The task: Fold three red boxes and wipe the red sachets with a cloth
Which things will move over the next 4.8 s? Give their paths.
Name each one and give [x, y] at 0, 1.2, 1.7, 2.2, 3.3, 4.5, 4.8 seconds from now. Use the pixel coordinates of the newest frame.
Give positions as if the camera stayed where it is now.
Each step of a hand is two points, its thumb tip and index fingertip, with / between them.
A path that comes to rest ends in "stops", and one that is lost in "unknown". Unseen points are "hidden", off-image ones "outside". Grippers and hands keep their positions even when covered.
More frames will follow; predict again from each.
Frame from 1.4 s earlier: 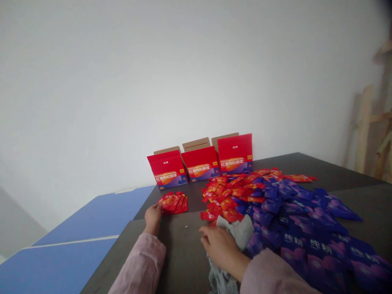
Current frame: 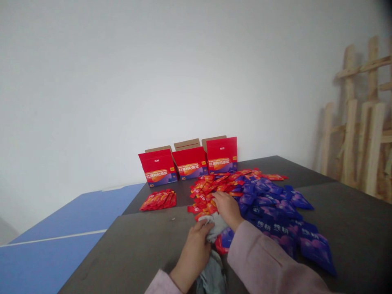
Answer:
grey cloth: [212, 253] [196, 228] [197, 243] [207, 238] [209, 233] [202, 238] [207, 242]
red sachet: [214, 205] [204, 222] [199, 219] hidden hidden [208, 223] [208, 224]
left hand: [204, 247]/[215, 225] [193, 214]/[196, 203] [183, 214]/[184, 206] [203, 223]/[203, 208] [208, 222]/[211, 207] [194, 214]/[199, 209] [202, 219]/[200, 207]
right hand: [216, 199]/[211, 197] [202, 223]/[197, 213] [202, 219]/[202, 208] [206, 213]/[196, 212] [209, 218]/[200, 215] [205, 217]/[207, 206] [206, 217]/[198, 214]

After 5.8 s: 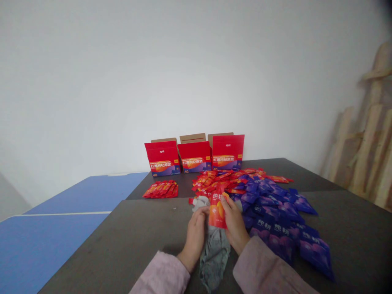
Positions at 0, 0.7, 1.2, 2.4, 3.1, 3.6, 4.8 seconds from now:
grey cloth: [214, 245] [212, 246] [212, 246] [212, 246] [212, 246] [196, 240] [196, 218]
red sachet: [217, 209] [214, 208] hidden [135, 212] [136, 209] [135, 213] [135, 213]
left hand: [204, 213]/[213, 210] [212, 213]/[213, 219] unknown
right hand: [219, 198]/[218, 197] [222, 198]/[217, 203] [212, 207]/[209, 208] [144, 238]/[143, 217] [149, 241]/[151, 226] [203, 217]/[200, 220] [216, 208]/[217, 208]

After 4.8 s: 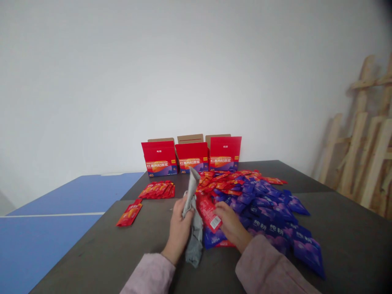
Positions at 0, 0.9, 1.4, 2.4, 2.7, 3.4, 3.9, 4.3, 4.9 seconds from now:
grey cloth: [194, 219] [193, 222] [208, 216] [192, 227] [193, 227] [208, 217] [205, 240] [205, 219] [205, 219]
red sachet: [209, 214] [204, 216] [205, 221] [206, 236] [207, 235] [212, 219] [215, 210] [212, 209] [197, 199]
left hand: [193, 210]/[192, 196] [189, 203]/[193, 197] [209, 217]/[212, 202] [194, 204]/[191, 200] [197, 206]/[192, 199] [208, 217]/[211, 201] [203, 216]/[204, 204] [208, 215]/[210, 215] [192, 203]/[194, 209]
right hand: [213, 209]/[214, 209] [203, 213]/[204, 198] unknown

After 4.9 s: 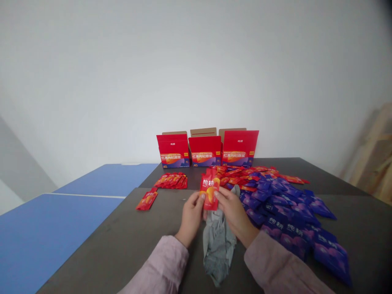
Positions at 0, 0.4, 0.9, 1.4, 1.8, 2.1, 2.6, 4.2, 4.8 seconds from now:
grey cloth: [219, 243] [219, 243] [219, 243] [219, 243] [219, 243] [219, 243] [219, 243] [202, 221] [206, 213]
red sachet: [211, 191] [179, 185] [158, 195] [157, 198] [156, 197] [156, 196] stops
red sachet: hidden hidden hidden hidden hidden hidden hidden [223, 206] [225, 191]
purple sachet: hidden hidden hidden hidden hidden hidden hidden [222, 240] [236, 252]
left hand: [206, 195]/[207, 201] [174, 187]/[172, 188] [152, 200]/[153, 199] [149, 204]/[149, 202] [151, 203]/[150, 203] [151, 204]/[149, 202] [156, 199]/[158, 197] [199, 202]/[200, 196] [198, 199]/[198, 187]
right hand: [212, 192]/[209, 190] [177, 191]/[177, 181] [158, 207]/[158, 195] [155, 211]/[153, 203] [155, 210]/[152, 203] [155, 211]/[152, 204] [165, 210]/[161, 205] [215, 223]/[218, 211] [235, 198]/[229, 200]

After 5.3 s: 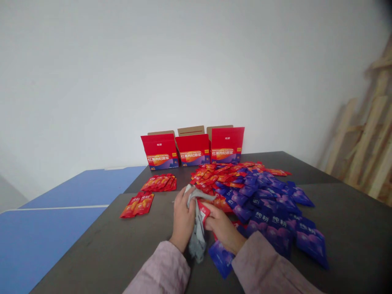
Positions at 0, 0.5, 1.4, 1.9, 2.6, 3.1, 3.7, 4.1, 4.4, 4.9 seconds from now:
grey cloth: [197, 225] [191, 213] [208, 218] [184, 221] [194, 218] [199, 219] [194, 215] [209, 247] [205, 248] [205, 248]
red sachet: [205, 214] [201, 212] [203, 222] [204, 229] [206, 228] [211, 215] [210, 208] [222, 201] [219, 199] [215, 200]
left hand: [194, 198]/[196, 189] [191, 196]/[185, 189] [209, 204]/[208, 198] [181, 192]/[182, 197] [193, 196]/[194, 197] [200, 200]/[195, 196] [193, 198]/[189, 194] [213, 210]/[217, 214] [211, 208]/[210, 209] [211, 211]/[210, 212]
right hand: [202, 219]/[194, 205] [202, 216]/[196, 206] [210, 203]/[198, 202] [199, 223]/[191, 213] [197, 223]/[192, 208] [202, 212]/[201, 204] [209, 205]/[209, 205] [223, 194]/[222, 196] [221, 196]/[220, 195] [217, 197]/[215, 196]

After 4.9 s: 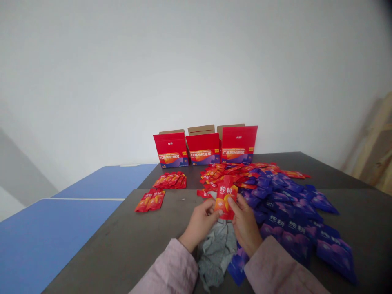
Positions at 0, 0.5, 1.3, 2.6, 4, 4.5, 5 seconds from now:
grey cloth: [216, 247] [216, 247] [216, 247] [216, 247] [199, 218] [211, 208] [204, 213]
red sachet: [226, 199] [160, 193] [157, 200] [158, 198] [161, 200] stops
red sachet: hidden hidden hidden hidden [229, 191] [221, 209] [211, 197]
purple sachet: [239, 265] [239, 265] [239, 265] [220, 274] [223, 258] stops
left hand: [222, 210]/[221, 212] [159, 189]/[159, 194] [152, 200]/[152, 205] [157, 197]/[158, 196] [194, 204]/[195, 192] [208, 200]/[211, 190] [207, 198]/[205, 196]
right hand: [229, 197]/[226, 196] [221, 203]/[221, 203] [210, 209]/[204, 204] [163, 232]/[162, 211] [236, 197]/[230, 198] [217, 213]/[209, 202] [215, 211]/[210, 198]

